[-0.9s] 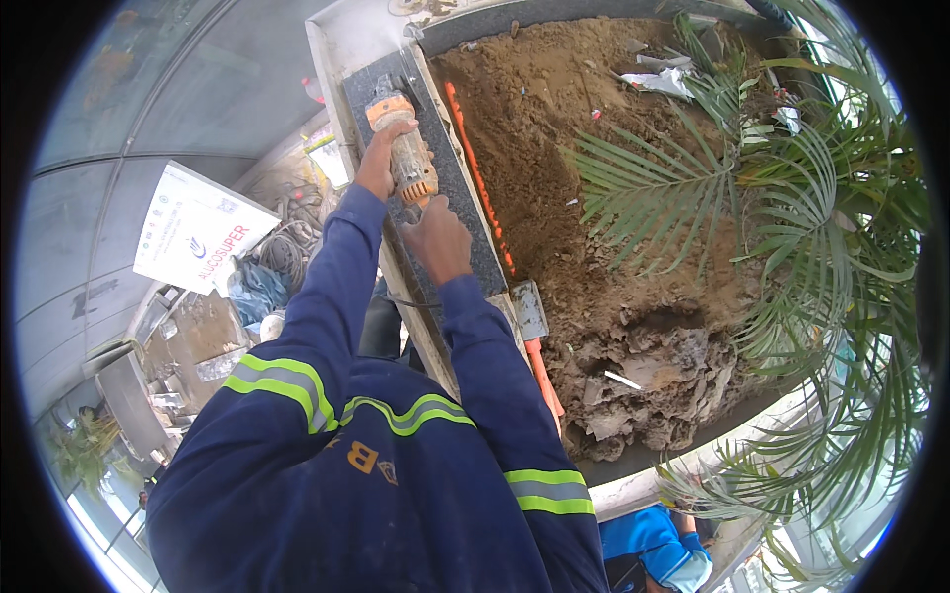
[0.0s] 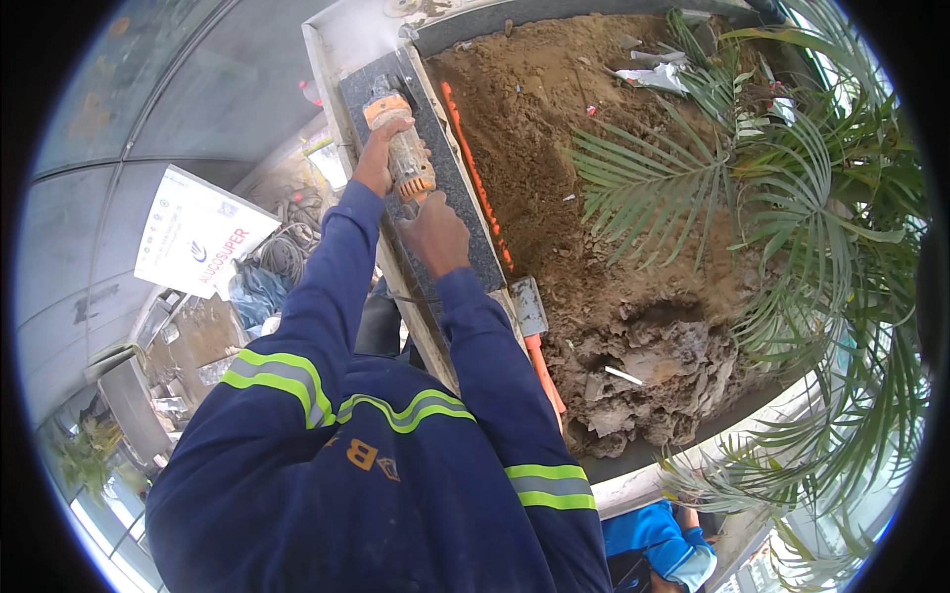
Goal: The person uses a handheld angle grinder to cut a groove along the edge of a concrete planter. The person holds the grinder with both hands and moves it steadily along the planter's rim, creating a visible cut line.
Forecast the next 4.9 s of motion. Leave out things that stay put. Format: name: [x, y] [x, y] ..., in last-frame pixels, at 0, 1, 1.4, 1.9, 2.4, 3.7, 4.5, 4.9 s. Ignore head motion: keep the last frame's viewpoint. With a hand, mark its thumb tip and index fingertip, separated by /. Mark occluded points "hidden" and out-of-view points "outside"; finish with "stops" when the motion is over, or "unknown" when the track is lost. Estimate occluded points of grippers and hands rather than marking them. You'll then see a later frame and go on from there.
orange and grey angle grinder: [401, 142] [400, 147] [408, 166] [400, 139] [405, 161] [405, 165] [414, 177] [405, 154]
left hand: [409, 121]/[409, 123] [409, 127]/[411, 129] [416, 146]/[418, 148] [406, 119]/[409, 121] [414, 138]/[415, 141] [415, 141]/[415, 142] [421, 154]/[423, 158] [413, 131]/[414, 134]
right hand: [405, 219]/[432, 208] [409, 226]/[435, 214] [417, 249]/[444, 237] [408, 215]/[432, 205] [416, 240]/[439, 231] [418, 242]/[440, 233] [420, 259]/[447, 247] [415, 230]/[438, 220]

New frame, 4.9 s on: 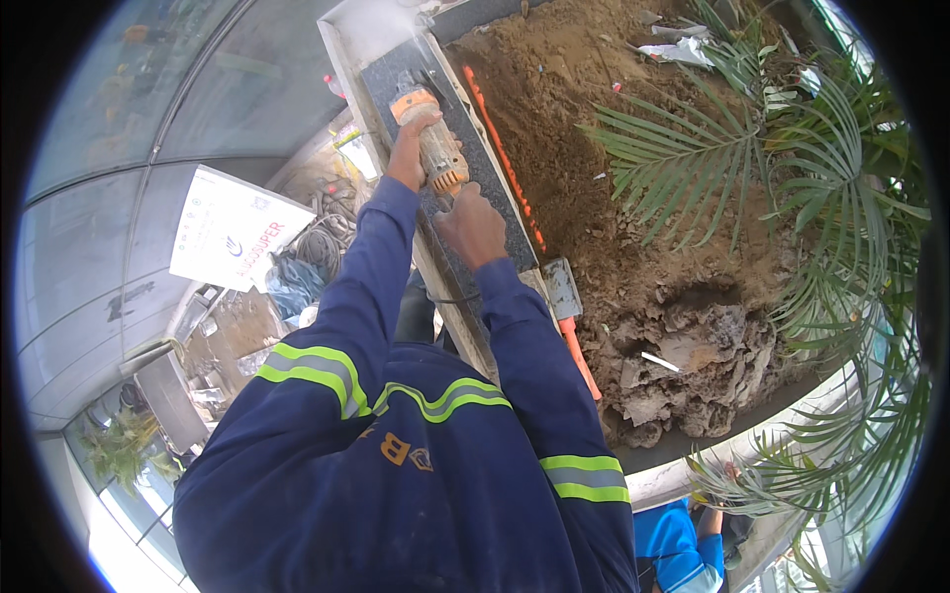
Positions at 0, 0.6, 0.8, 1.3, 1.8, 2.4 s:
orange and grey angle grinder: [430, 138] [441, 164] [442, 163] [428, 133] [442, 164] [431, 136]
left hand: [437, 115]/[439, 118] [448, 140]/[450, 143] [449, 140]/[452, 144] [435, 111]/[436, 114] [449, 141]/[451, 143] [437, 113]/[437, 113]
right hand: [444, 212]/[468, 202] [455, 244]/[479, 234] [457, 243]/[479, 234] [442, 207]/[466, 198] [454, 247]/[479, 235] [443, 212]/[467, 200]

